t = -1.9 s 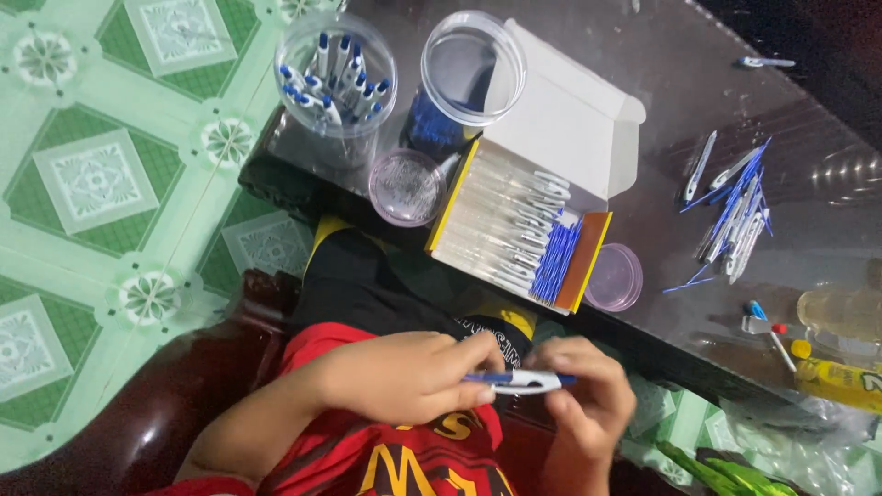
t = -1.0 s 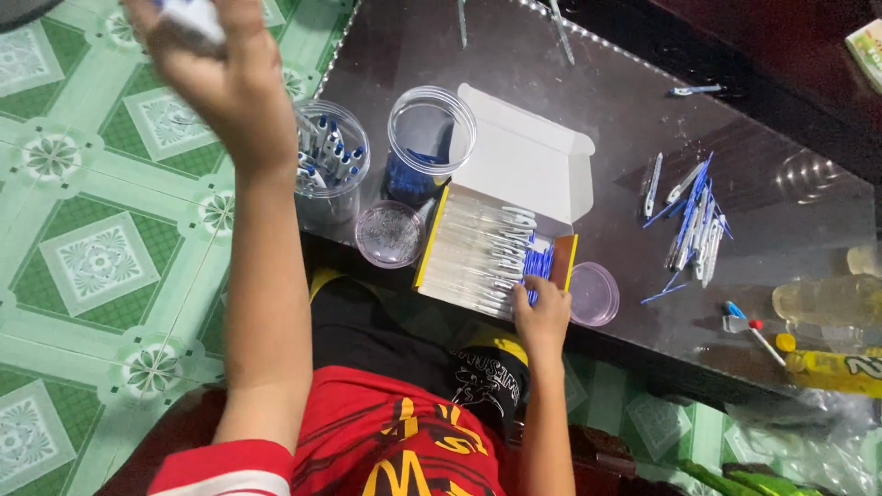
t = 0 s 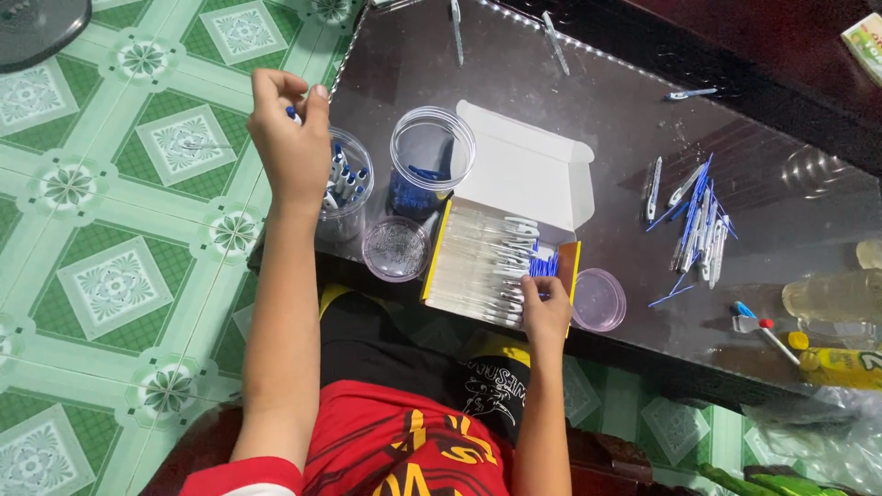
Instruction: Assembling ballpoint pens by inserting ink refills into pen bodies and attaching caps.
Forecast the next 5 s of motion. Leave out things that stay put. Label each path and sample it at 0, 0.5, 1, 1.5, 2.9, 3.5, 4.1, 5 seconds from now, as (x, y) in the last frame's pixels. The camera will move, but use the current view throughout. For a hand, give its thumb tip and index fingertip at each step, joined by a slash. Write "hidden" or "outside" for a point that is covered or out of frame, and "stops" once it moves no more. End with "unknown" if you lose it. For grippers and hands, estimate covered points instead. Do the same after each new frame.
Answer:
pair of clear and white pen bodies: hidden hidden (507, 282) (490, 274) (559, 328) (556, 333) (545, 327) (477, 329)
left hand: (317, 85)/(303, 91) (313, 99)/(317, 102) (343, 141)/(302, 115) (432, 243)/(441, 232) (390, 238)/(397, 231) (389, 249)/(398, 233) (396, 257)/(409, 239) (448, 278)/(446, 253)
right hand: (527, 278)/(528, 285) (523, 277)/(529, 290) (517, 273)/(528, 260) (465, 262)/(467, 265) (579, 323)/(573, 321) (564, 322)/(558, 318) (557, 319)/(552, 314) (452, 339)/(449, 317)

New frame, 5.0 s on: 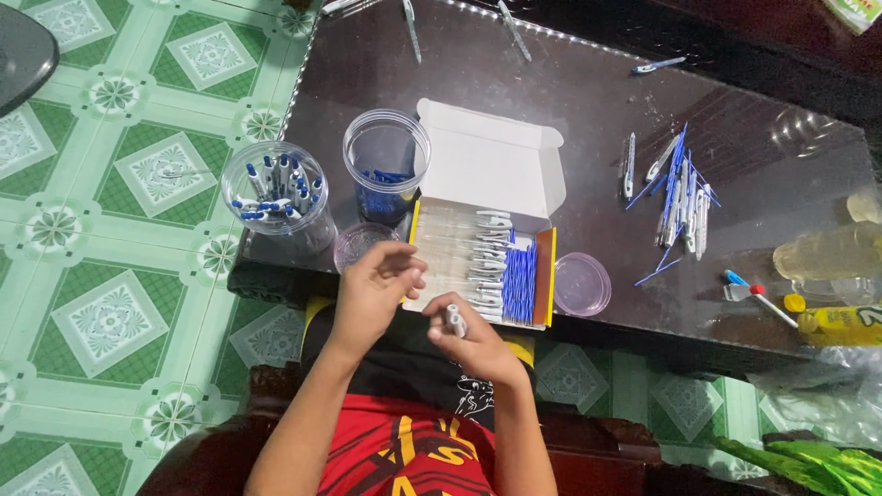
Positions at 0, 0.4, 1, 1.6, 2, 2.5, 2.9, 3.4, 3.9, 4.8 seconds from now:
left hand: (417, 274)/(413, 249) (435, 299)/(446, 282) (441, 314)/(460, 283) (377, 259)/(378, 247) (367, 258)/(369, 257) (374, 259)/(371, 259) (368, 257)/(365, 265) (369, 254)/(366, 268) (374, 259)/(370, 267) (425, 318)/(445, 282)
right hand: (431, 335)/(426, 314) (420, 336)/(421, 326) (421, 343)/(417, 336) (428, 330)/(431, 322) (465, 302)/(442, 300) (450, 312)/(441, 303) (435, 317)/(429, 314) (440, 318)/(433, 311) (439, 319)/(432, 313) (443, 327)/(439, 317)

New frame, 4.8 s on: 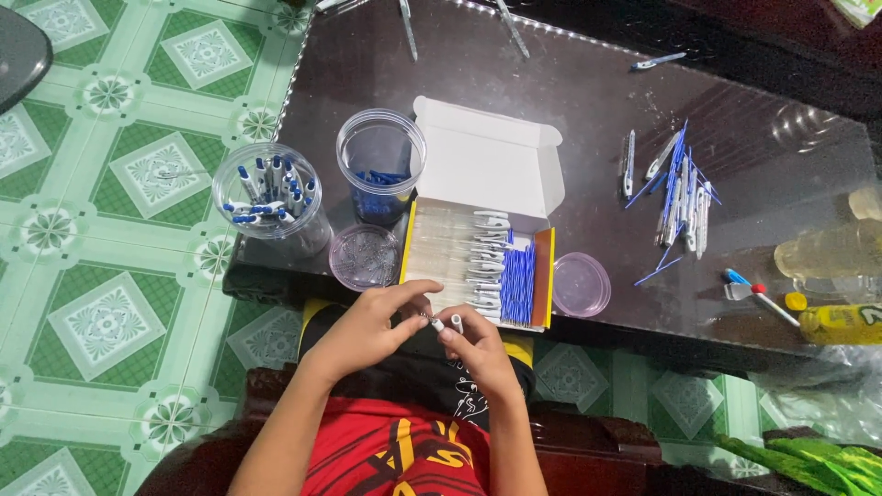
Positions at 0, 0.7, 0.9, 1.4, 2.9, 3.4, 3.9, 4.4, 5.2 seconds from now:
pair of clear and white pen bodies: (449, 327) (456, 331) (456, 331) (494, 328) (546, 365) (522, 357) (492, 361) (478, 363) (491, 367)
blue ink refill: hidden hidden hidden hidden hidden (507, 313) (477, 293) (448, 274) (446, 295)
left hand: (422, 320)/(443, 283) (433, 323)/(459, 297) (436, 326)/(461, 298) (474, 341)/(503, 314) (541, 301)/(537, 299) (489, 284)/(496, 296) (479, 347)/(473, 339) (456, 330)/(447, 343) (461, 344)/(468, 348)
right hand: (441, 328)/(437, 318) (447, 336)/(442, 324) (448, 335)/(441, 324) (475, 330)/(470, 327) (555, 349)/(545, 348) (510, 355)/(501, 350) (471, 360)/(472, 373) (460, 360)/(470, 373) (463, 362)/(466, 362)

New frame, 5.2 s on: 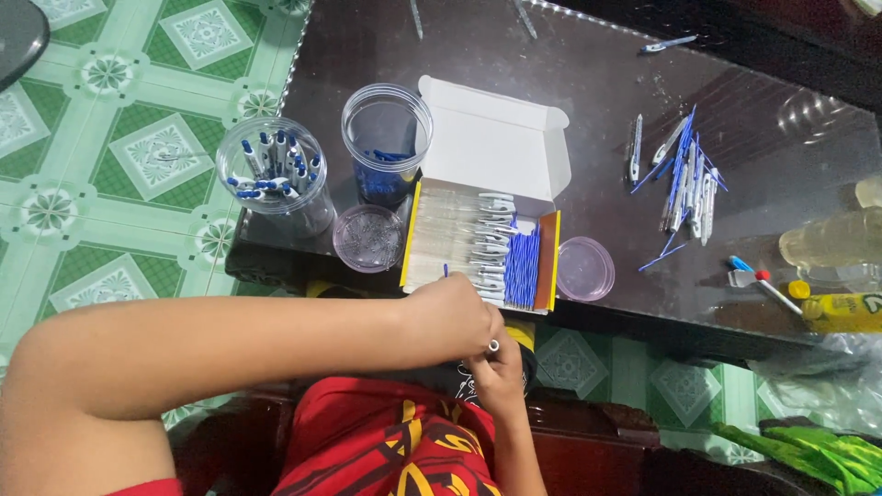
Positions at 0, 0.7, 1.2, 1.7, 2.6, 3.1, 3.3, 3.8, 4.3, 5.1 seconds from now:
blue ink refill: (448, 276) (480, 275) (439, 279) (447, 287) (474, 304) (489, 326) (489, 324) (489, 323) (490, 322) (498, 318)
left hand: (462, 324)/(469, 329) (482, 307)/(470, 307) (484, 322)/(470, 338) (493, 333)/(488, 337) (397, 164)/(396, 152) (401, 182)/(382, 176) (402, 183)/(377, 182) (402, 180)/(380, 184) (397, 189)/(370, 194) (399, 190)/(372, 196)
right hand: (464, 342)/(468, 342) (465, 335)/(464, 336) (465, 345)/(478, 364) (465, 342)/(473, 353) (470, 337)/(470, 308) (479, 339)/(470, 323) (480, 339)/(472, 323) (480, 336)/(471, 323) (481, 335)/(473, 323) (488, 329)/(481, 320)

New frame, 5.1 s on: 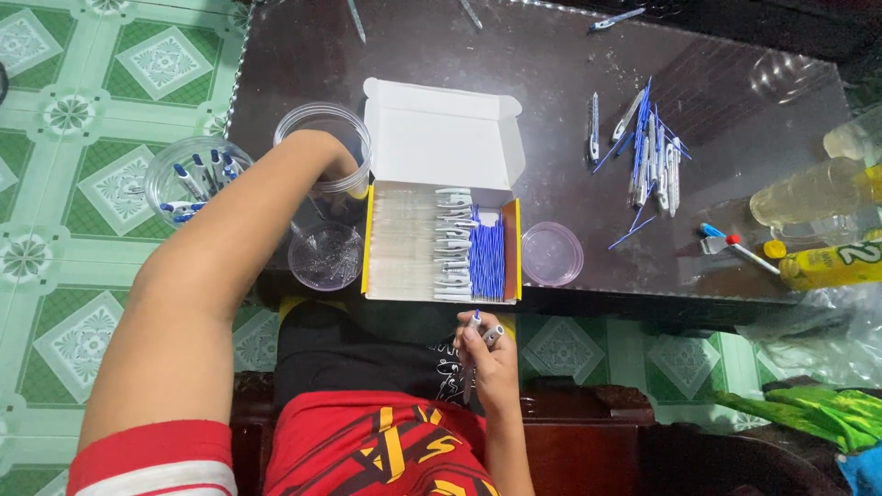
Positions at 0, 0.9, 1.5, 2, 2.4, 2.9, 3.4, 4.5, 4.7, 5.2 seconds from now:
pair of clear and white pen bodies: (480, 342) (484, 342) (485, 341) (476, 324) (443, 314) (467, 352) (471, 352) (474, 352) (473, 352) (467, 354)
blue ink refill: (475, 316) (481, 315) (481, 314) (470, 303) (435, 301) (452, 335) hidden hidden hidden hidden
pair of dark blue pen caps: hidden hidden hidden hidden (382, 137) (446, 267) (452, 292) (454, 316) (454, 317) (437, 295)
left hand: (363, 199)/(338, 208) (358, 205)/(335, 202) (341, 202)/(326, 201) (321, 169)/(309, 174) (377, 169)/(398, 165) (444, 297)/(457, 303) (449, 319)/(459, 314) (443, 327)/(456, 325) (438, 326)/(452, 314) (410, 300)/(424, 279)
right hand: (466, 328)/(459, 319) (471, 326)/(465, 317) (472, 327)/(466, 318) (461, 313)/(453, 308) (424, 317)/(411, 309) (435, 353)/(438, 368) (435, 351)/(443, 365) (443, 355)/(440, 366) (441, 356)/(438, 363) (442, 355)/(428, 334)

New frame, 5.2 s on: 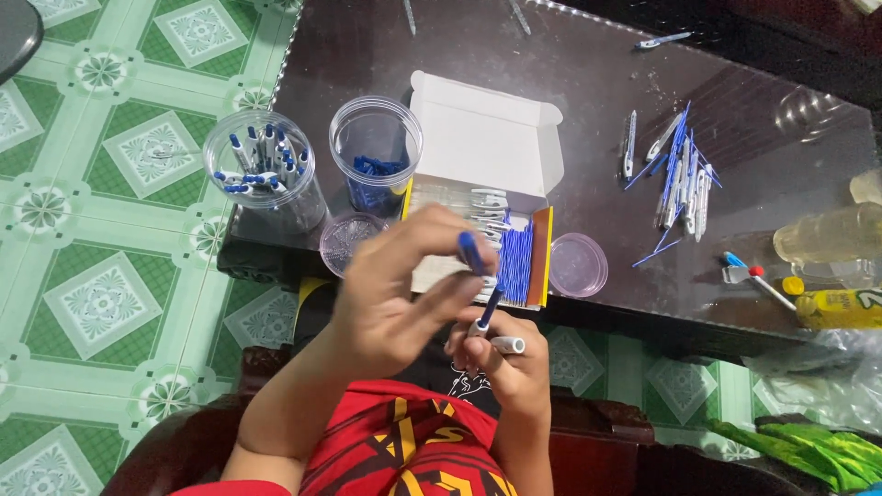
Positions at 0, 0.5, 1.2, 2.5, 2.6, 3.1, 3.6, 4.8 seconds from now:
pair of clear and white pen bodies: (495, 342) (500, 336) (490, 329) (484, 323) (485, 324) (488, 332) (487, 323) (505, 334)
pair of dark blue pen caps: (481, 278) (491, 296) (504, 285) (488, 293) (493, 286) hidden hidden (532, 307)
left hand: (473, 276)/(486, 257) (489, 304)/(504, 290) (485, 281)/(503, 276) (496, 320)/(513, 291) (506, 308)/(525, 269) (508, 309)/(518, 310) (496, 297)/(496, 306) (490, 318)/(497, 322)
right hand: (471, 340)/(457, 318) (471, 331)/(465, 338) (451, 327)/(457, 357) (464, 337)/(473, 355) (453, 328)/(452, 348) (454, 333)/(456, 365) (457, 325)/(453, 352) (492, 341)/(466, 342)

